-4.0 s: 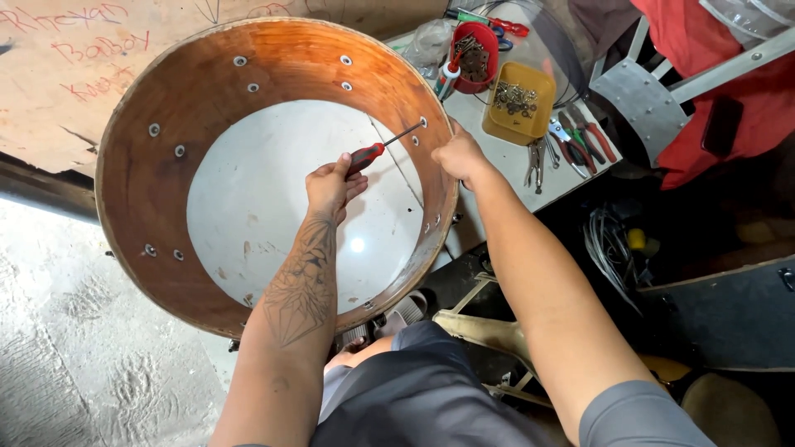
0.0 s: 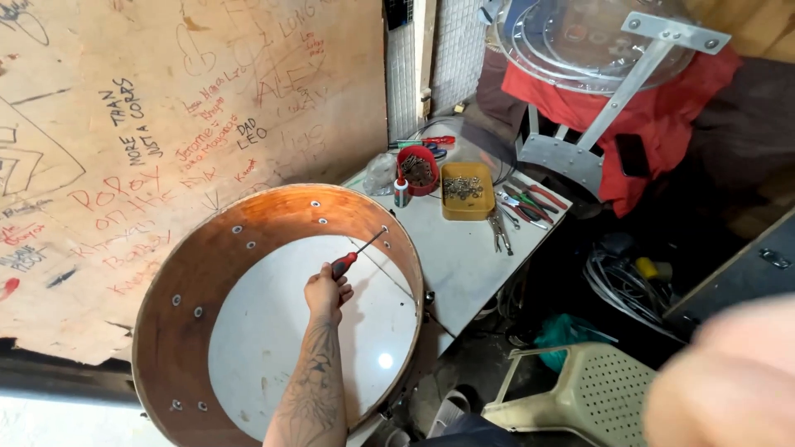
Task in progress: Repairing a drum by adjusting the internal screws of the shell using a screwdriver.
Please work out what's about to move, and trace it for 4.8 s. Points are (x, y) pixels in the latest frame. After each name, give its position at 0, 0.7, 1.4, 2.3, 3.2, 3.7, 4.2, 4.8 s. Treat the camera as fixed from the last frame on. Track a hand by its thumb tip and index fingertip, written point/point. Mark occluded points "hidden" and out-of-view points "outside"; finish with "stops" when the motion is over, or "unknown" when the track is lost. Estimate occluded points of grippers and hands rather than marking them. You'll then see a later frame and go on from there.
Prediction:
wooden drum shell: (278, 323) (280, 306) (297, 304) (296, 304) (294, 305) (294, 307) (296, 307) (299, 294)
red and black screwdriver: (350, 258) (340, 256) (367, 265) (372, 262) (371, 260) (372, 262) (336, 249) (332, 254)
left hand: (326, 263)/(333, 272) (314, 264)/(320, 272) (344, 279)/(343, 276) (342, 268)/(354, 274) (351, 268)/(350, 266) (355, 269)/(352, 267) (324, 257)/(315, 258) (315, 256)/(309, 257)
right hand: (607, 190)/(650, 142) (408, 307)/(412, 287) (420, 263)/(414, 233) (422, 266)/(418, 234) (422, 266)/(416, 235) (422, 265)/(417, 235) (444, 299)/(454, 289) (424, 268)/(421, 255)

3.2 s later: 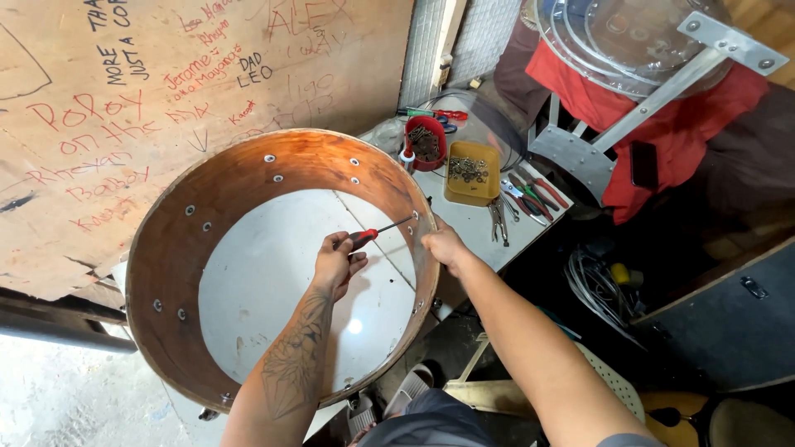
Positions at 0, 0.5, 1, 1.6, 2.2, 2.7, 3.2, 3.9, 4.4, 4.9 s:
wooden drum shell: (283, 271) (284, 273) (287, 274) (290, 260) (303, 277) stops
red and black screwdriver: (370, 235) (371, 237) (337, 219) (334, 225) (365, 232) (384, 235) stops
left hand: (348, 240)/(346, 237) (352, 241)/(348, 238) (323, 226)/(313, 225) (317, 225)/(308, 224) (339, 240)/(335, 242) (361, 242)/(358, 245) (358, 243)/(356, 246) (351, 243)/(366, 256) (357, 238)/(359, 244) (365, 242)/(362, 245)
right hand: (424, 249)/(420, 216) (424, 248)/(422, 216) (447, 288)/(454, 278) (427, 253)/(425, 238) (429, 225)/(443, 208) (434, 237)/(432, 214) stops

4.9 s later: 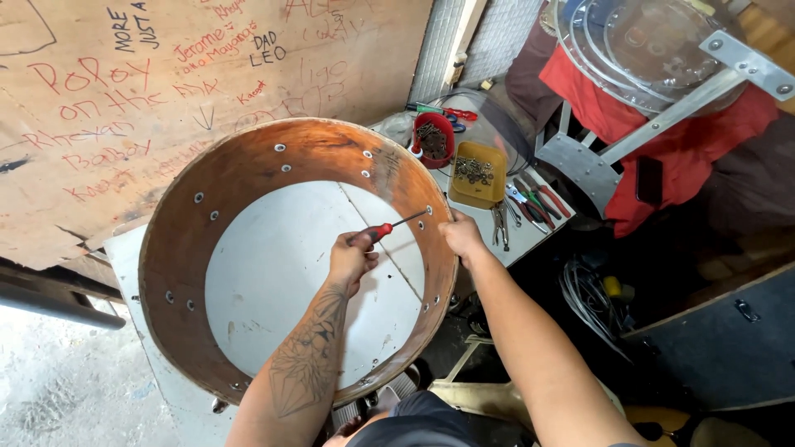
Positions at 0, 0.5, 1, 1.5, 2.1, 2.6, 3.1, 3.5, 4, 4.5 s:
red and black screwdriver: (384, 230) (384, 230) (384, 229) (384, 231) (385, 231) (375, 227) (364, 202) (363, 224) (376, 241) (380, 240)
left hand: (366, 235)/(362, 237) (357, 229)/(360, 234) (362, 230)/(358, 235) (357, 232)/(360, 237) (361, 234)/(361, 231) (350, 225)/(351, 230) (331, 209)/(334, 215) (337, 231)/(333, 232) (355, 248)/(350, 245) (357, 248)/(353, 245)
right hand: (438, 231)/(436, 211) (437, 232)/(436, 211) (437, 231)/(436, 209) (437, 232)/(435, 211) (439, 234)/(437, 212) (441, 242)/(453, 235) (417, 315)/(430, 309) (441, 236)/(442, 215) (432, 250)/(438, 211) (435, 253)/(433, 212)

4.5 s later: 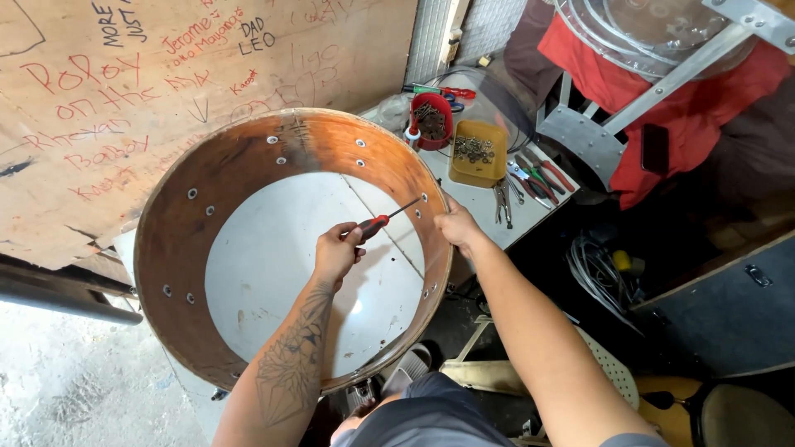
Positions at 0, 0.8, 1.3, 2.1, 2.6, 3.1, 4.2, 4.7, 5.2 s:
wooden drum shell: (293, 252) (295, 255) (294, 258) (294, 256) (294, 256) (294, 255) (302, 253) (305, 254) (319, 255)
red and black screwdriver: (380, 221) (384, 226) (379, 221) (380, 220) (381, 219) (381, 214) (291, 254) (273, 281) (473, 305)
left hand: (358, 229)/(354, 227) (357, 231)/(361, 237) (345, 220)/(362, 239) (359, 225)/(355, 223) (363, 229)/(356, 222) (355, 215)/(354, 218) (265, 240)/(249, 239) (232, 257)/(229, 258) (471, 314)/(476, 282)
right hand: (435, 230)/(432, 190) (434, 227)/(430, 190) (434, 227)/(431, 190) (435, 227)/(433, 192) (434, 228)/(433, 193) (434, 222)/(437, 193) (449, 254)/(451, 246) (449, 257)/(451, 249) (440, 309)/(437, 255)

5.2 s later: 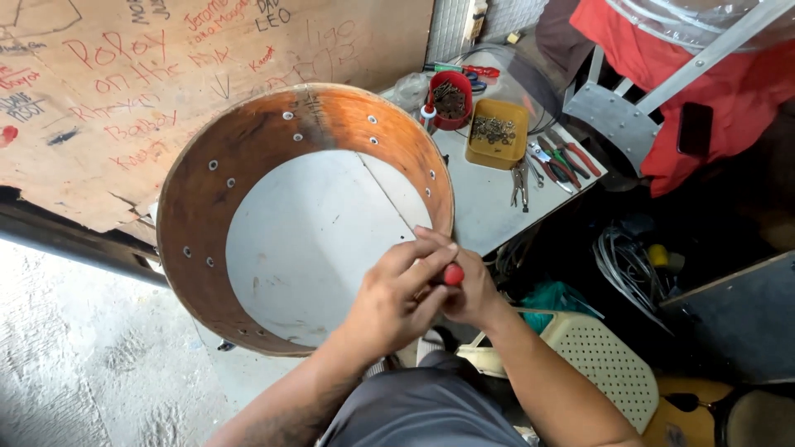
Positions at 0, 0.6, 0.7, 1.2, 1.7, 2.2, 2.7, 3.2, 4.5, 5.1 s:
wooden drum shell: (306, 220) (302, 222) (303, 222) (322, 212) (302, 195) (205, 238) (198, 245) (296, 234) (318, 201) (318, 201)
red and black screwdriver: (451, 274) (567, 278) (558, 288) (530, 297) (451, 281) (400, 299) (396, 306) (469, 210) (496, 200) (399, 197)
left hand: (445, 282)/(449, 249) (419, 302)/(409, 297) (417, 301)/(407, 298) (404, 245)/(380, 259) (219, 170)/(208, 167) (70, 302)/(55, 361) (62, 353)/(65, 362) (220, 345)/(225, 343) (370, 327)/(367, 336) (382, 202)/(379, 205)
right hand: (423, 279)/(420, 225) (542, 278)/(548, 268) (537, 291)/(543, 281) (510, 296)/(521, 299) (433, 277)/(430, 278) (378, 297)/(384, 298) (376, 306)/(383, 306) (456, 220)/(467, 225) (480, 210)/(484, 194) (484, 216)/(487, 182)

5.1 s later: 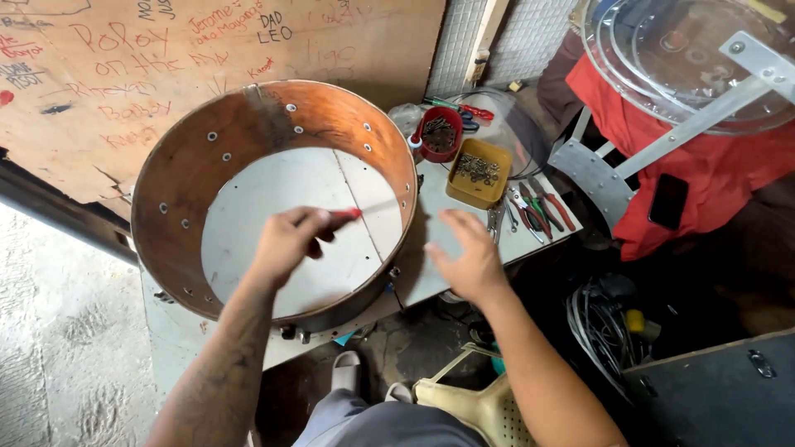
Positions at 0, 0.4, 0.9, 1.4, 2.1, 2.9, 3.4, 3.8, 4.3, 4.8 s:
wooden drum shell: (275, 206) (262, 195) (258, 192) (256, 191) (257, 194) (257, 191) (256, 195) (257, 192) (256, 191) (255, 182)
red and black screwdriver: (350, 216) (345, 186) (358, 199) (361, 199) (362, 191) (359, 186) (365, 200) (363, 198) (348, 191) (314, 153)
left hand: (330, 218)/(331, 220) (329, 196)/(328, 191) (337, 208)/(340, 199) (328, 191)/(339, 207) (340, 190)/(342, 188) (339, 186)/(340, 180) (341, 191)/(345, 206) (347, 199)/(343, 196) (336, 187)/(330, 186) (297, 148)/(290, 151)
right hand: (430, 248)/(437, 216) (402, 202)/(420, 187) (400, 213)/(411, 190) (398, 213)/(410, 189) (403, 216)/(411, 189) (401, 216)/(408, 189) (400, 216)/(408, 191) (402, 217)/(409, 190) (401, 202)/(417, 192) (388, 228)/(400, 200)

